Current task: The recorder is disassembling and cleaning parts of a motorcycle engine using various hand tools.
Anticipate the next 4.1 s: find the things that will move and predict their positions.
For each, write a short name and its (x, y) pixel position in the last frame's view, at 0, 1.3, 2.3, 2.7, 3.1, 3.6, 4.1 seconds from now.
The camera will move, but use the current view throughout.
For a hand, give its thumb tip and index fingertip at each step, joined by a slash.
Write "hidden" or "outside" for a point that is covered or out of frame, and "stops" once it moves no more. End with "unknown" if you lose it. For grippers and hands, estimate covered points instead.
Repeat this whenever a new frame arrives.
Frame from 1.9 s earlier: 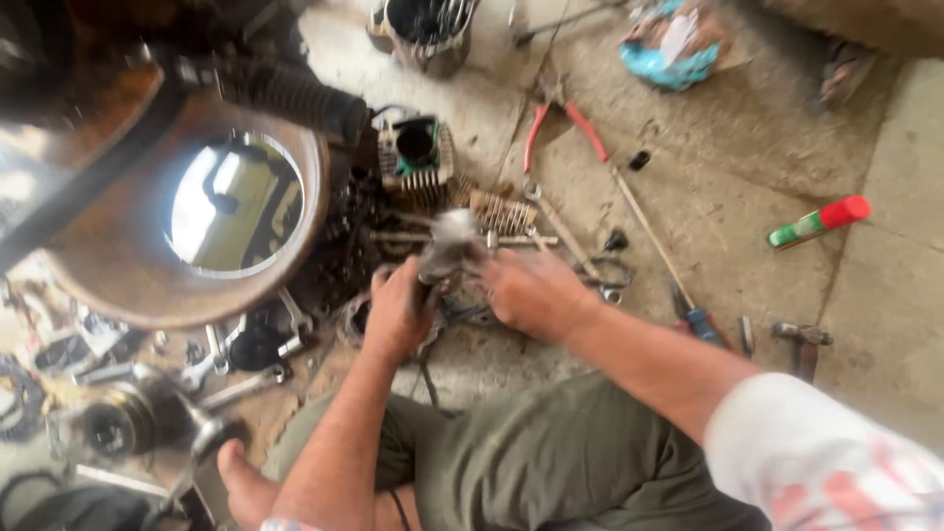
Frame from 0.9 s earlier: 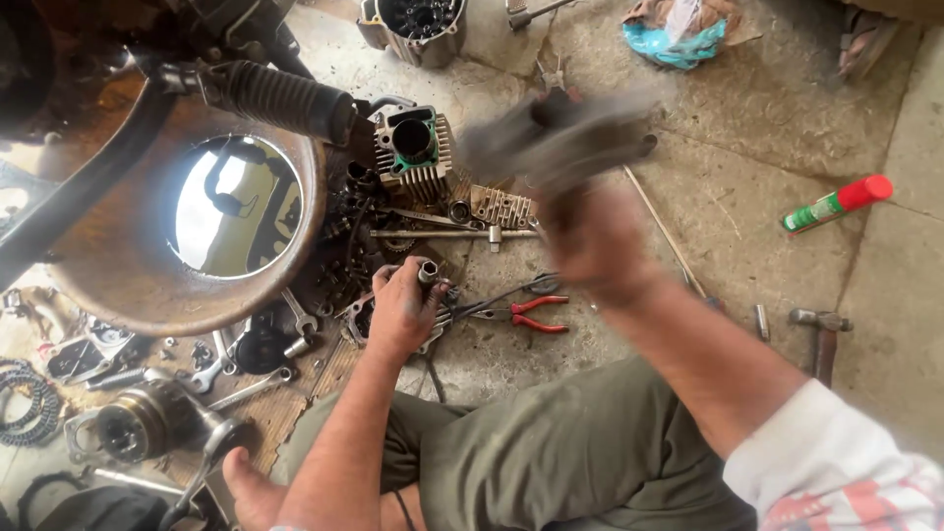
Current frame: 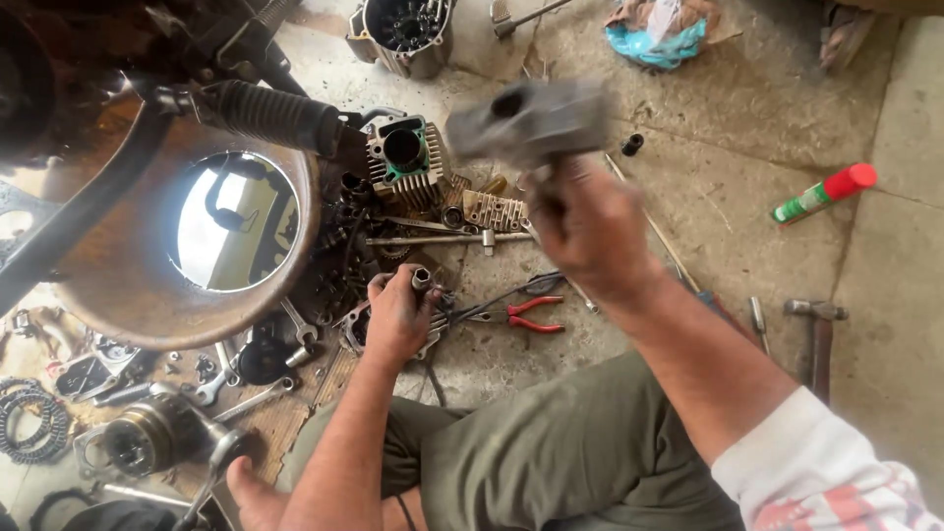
short-handled sledge hammer: (534, 133) (572, 151) (503, 201) (492, 233) (493, 244) (587, 195) (603, 178)
steel socket: (420, 280) (392, 272) (437, 296) (438, 297) (444, 297) (445, 300) (442, 307)
left hand: (436, 288)/(423, 272) (414, 281)/(416, 271) (451, 305)/(444, 286) (448, 308)/(442, 286) (447, 311)/(440, 285) (453, 316)/(441, 294) (439, 325)/(435, 299)
right hand: (533, 180)/(535, 145) (563, 202)/(573, 185) (526, 245)/(531, 223) (520, 275)/(512, 252) (527, 264)/(536, 272) (592, 213)/(589, 244) (606, 227)/(595, 237)

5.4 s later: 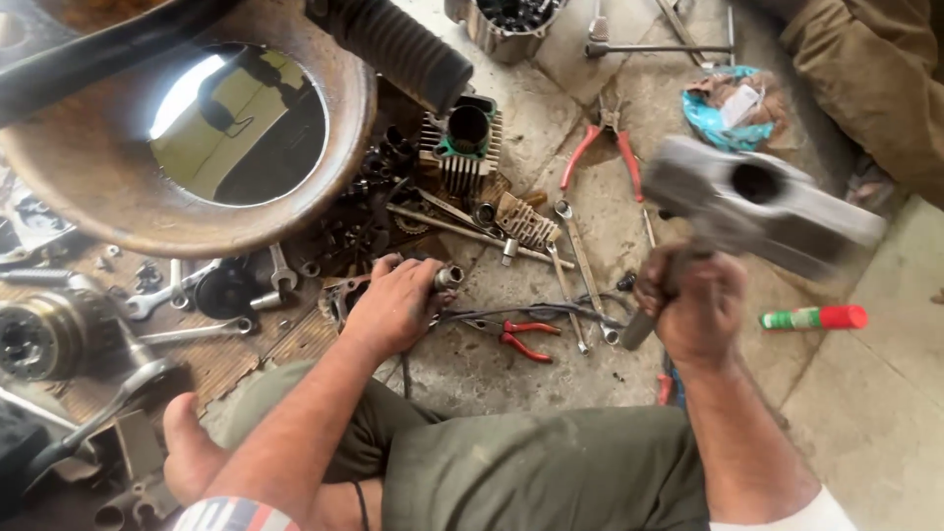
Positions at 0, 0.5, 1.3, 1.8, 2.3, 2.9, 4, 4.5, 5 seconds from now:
short-handled sledge hammer: (745, 215) (719, 321) (747, 375) (755, 400) stops
steel socket: (450, 276) (384, 235) (363, 262) hidden hidden hidden hidden hidden hidden
engine cylinder head: (357, 302) (357, 302) (357, 302) (357, 302) (400, 310) (407, 315) (414, 315) (412, 318) (414, 323)
left hand: (442, 299)/(441, 272) (416, 261)/(423, 248) (367, 280)/(346, 260) (291, 328)/(276, 322) (414, 290)/(416, 313) (410, 277)/(415, 313) (407, 274)/(416, 304) (406, 279)/(418, 303) (402, 274)/(424, 309)
right hand: (714, 271)/(669, 264) (720, 354)/(727, 376) (737, 417)/(750, 434) (562, 310)/(568, 297) (429, 293)/(436, 286) (429, 297)/(439, 292) (430, 297)/(440, 292) (440, 290)/(443, 292) (445, 285)/(446, 287)

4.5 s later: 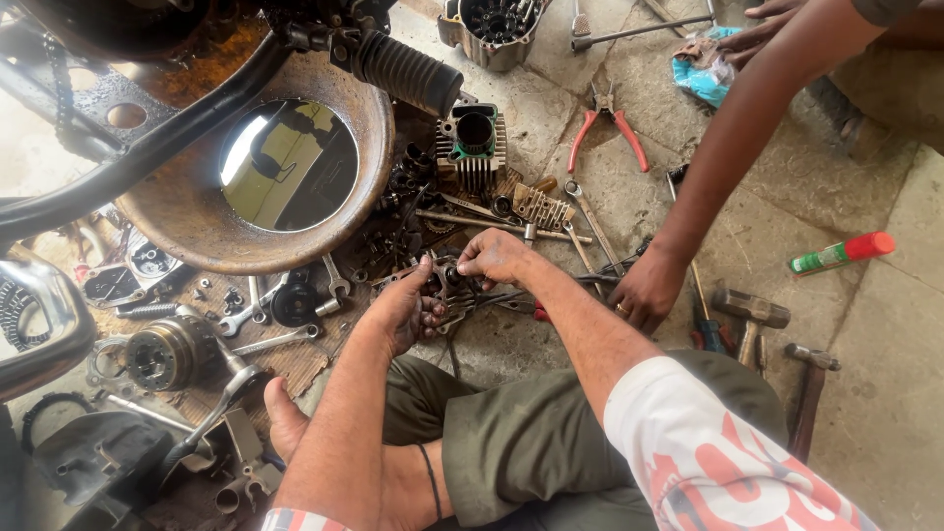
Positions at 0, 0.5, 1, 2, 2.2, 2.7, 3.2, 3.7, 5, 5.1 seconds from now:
black valve spring: hidden (456, 276) (458, 272) (451, 276) (450, 276) (464, 255) (428, 260) hidden (681, 184) (681, 184)
left hand: (426, 256)/(440, 279) (422, 251)/(445, 283) (424, 249)/(446, 279) (430, 253)/(446, 278) (432, 255)/(447, 281) (427, 266)/(439, 295) (412, 263)/(422, 253) (408, 243)/(417, 231) (391, 255)/(384, 249) (405, 267)/(391, 257)
right hand: (458, 270)/(462, 271) (462, 261)/(463, 265) (462, 255)/(466, 258) (459, 270)/(452, 266) (457, 273)/(447, 266) (472, 242)/(465, 242) (438, 254)/(423, 250) (541, 162)/(534, 159) (718, 130)/(713, 143) (704, 110)/(699, 114)

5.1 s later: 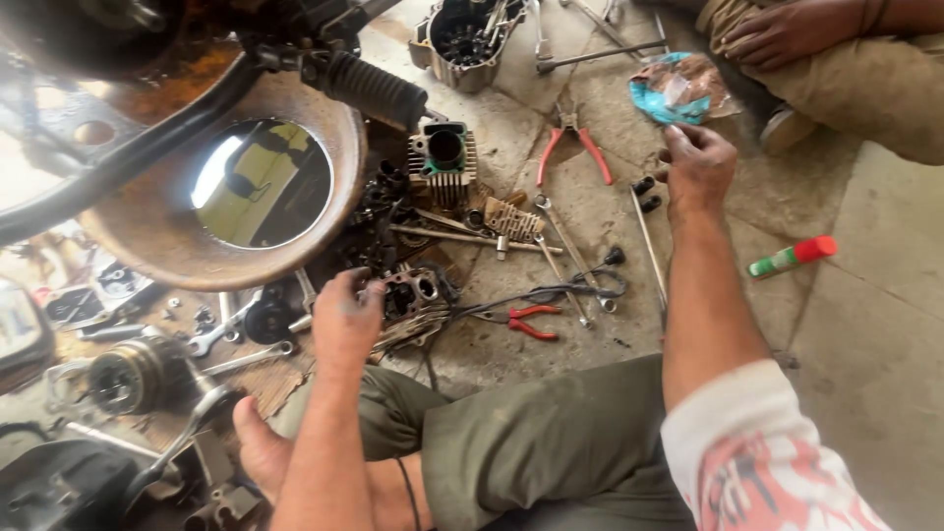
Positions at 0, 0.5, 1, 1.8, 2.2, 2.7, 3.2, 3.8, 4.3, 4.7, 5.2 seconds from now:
engine cylinder head: (409, 305) (422, 314) (396, 326) (412, 307) (416, 311) (412, 312) (400, 327) (385, 288) (363, 270) (359, 282) (339, 266)
red-handled needle-nose pliers: (521, 320) (521, 320) (521, 320) (521, 320) (521, 320) (521, 320) (521, 320) (521, 320) (535, 282) (547, 250) (562, 208)
left hand: (374, 283)/(360, 272) (420, 366)/(381, 297) (415, 332)/(375, 296) (377, 276)/(394, 296) (386, 294)/(403, 300) (380, 291)/(395, 298) (387, 295)/(415, 288) (337, 293)/(367, 273) (321, 302)/(337, 268) (347, 306)/(364, 274) (339, 314)/(344, 253)
right hand: (666, 132)/(661, 136) (475, 339)/(460, 280) (454, 346)/(426, 282) (482, 328)/(451, 249) (483, 343)/(463, 244) (482, 346)/(456, 245) (467, 349)/(425, 270) (535, 242)/(538, 199) (481, 312)/(482, 305) (455, 305)/(453, 305) (569, 235)/(570, 200)

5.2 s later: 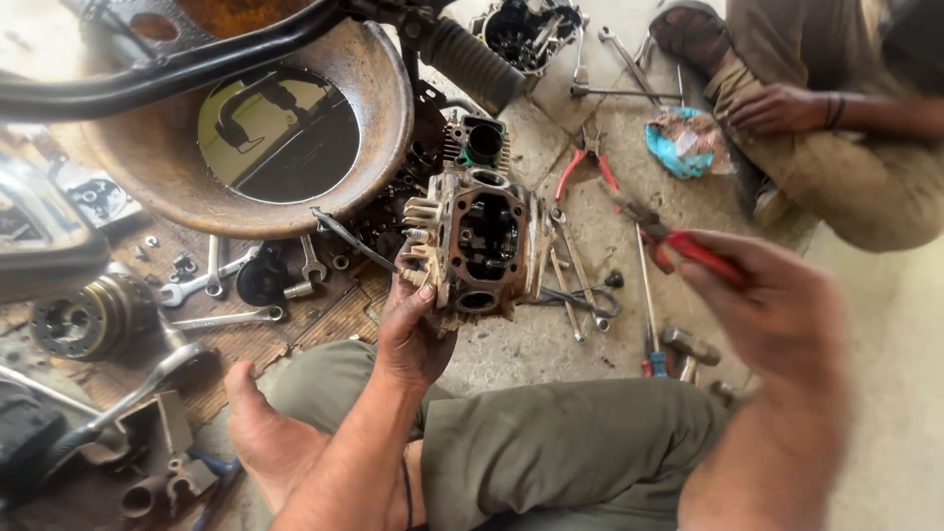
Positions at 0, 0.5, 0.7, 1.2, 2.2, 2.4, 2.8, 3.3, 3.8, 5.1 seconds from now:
engine cylinder head: (475, 246) (484, 252) (488, 254) (484, 249) (466, 246) (472, 246) (475, 241) (486, 247) (485, 249) (453, 235)
red-handled needle-nose pliers: (671, 243) (582, 285) (574, 280) (553, 299) (547, 308) (534, 313) (539, 300) (544, 296) (545, 292) (646, 240)
left hand: (430, 294)/(427, 231) (451, 297)/(441, 235) (458, 300)/(447, 233) (450, 296)/(443, 240) (428, 294)/(422, 232) (437, 301)/(429, 235) (439, 297)/(432, 238) (451, 298)/(439, 240) (452, 298)/(439, 243) (422, 277)/(412, 232)
right hand: (680, 270)/(684, 238) (608, 276)/(616, 294) (594, 272)/(612, 297) (586, 300)/(610, 305) (594, 363)/(557, 359) (581, 378)/(549, 368) (600, 343)/(546, 348) (597, 335)/(548, 345) (594, 320)/(548, 333) (642, 281)/(628, 285)

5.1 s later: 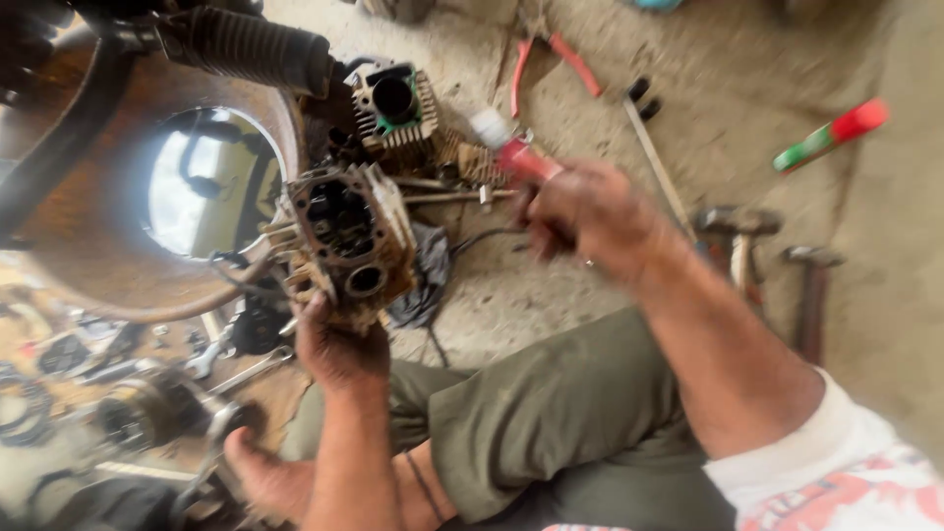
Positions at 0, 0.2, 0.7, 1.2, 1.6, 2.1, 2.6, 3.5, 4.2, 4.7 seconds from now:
engine cylinder head: (342, 240) (341, 236) (365, 240) (403, 256) (406, 253) (421, 260) (444, 276) (454, 287) (472, 305) (469, 308)
red-handled needle-nose pliers: (519, 156) (618, 109) (632, 100) (673, 87) outside (558, 244) (472, 273) (478, 299) (520, 245) (528, 244)
left hand: (324, 299)/(304, 257) (312, 295)/(298, 251) (329, 309)/(313, 252) (341, 323)/(336, 241) (344, 316)/(339, 242) (361, 317)/(366, 244) (381, 319)/(393, 247) (397, 319)/(403, 253) (424, 295)/(440, 275) (424, 298)/(442, 283)
right hand: (537, 202)/(529, 211) (614, 117)/(607, 132) (642, 92)/(615, 110) (701, 73)/(675, 76) (724, 52)/(671, 19) (650, 267)/(613, 242) (532, 318)/(524, 254) (531, 342)/(522, 289) (548, 246)/(531, 229) (562, 245)/(553, 242)

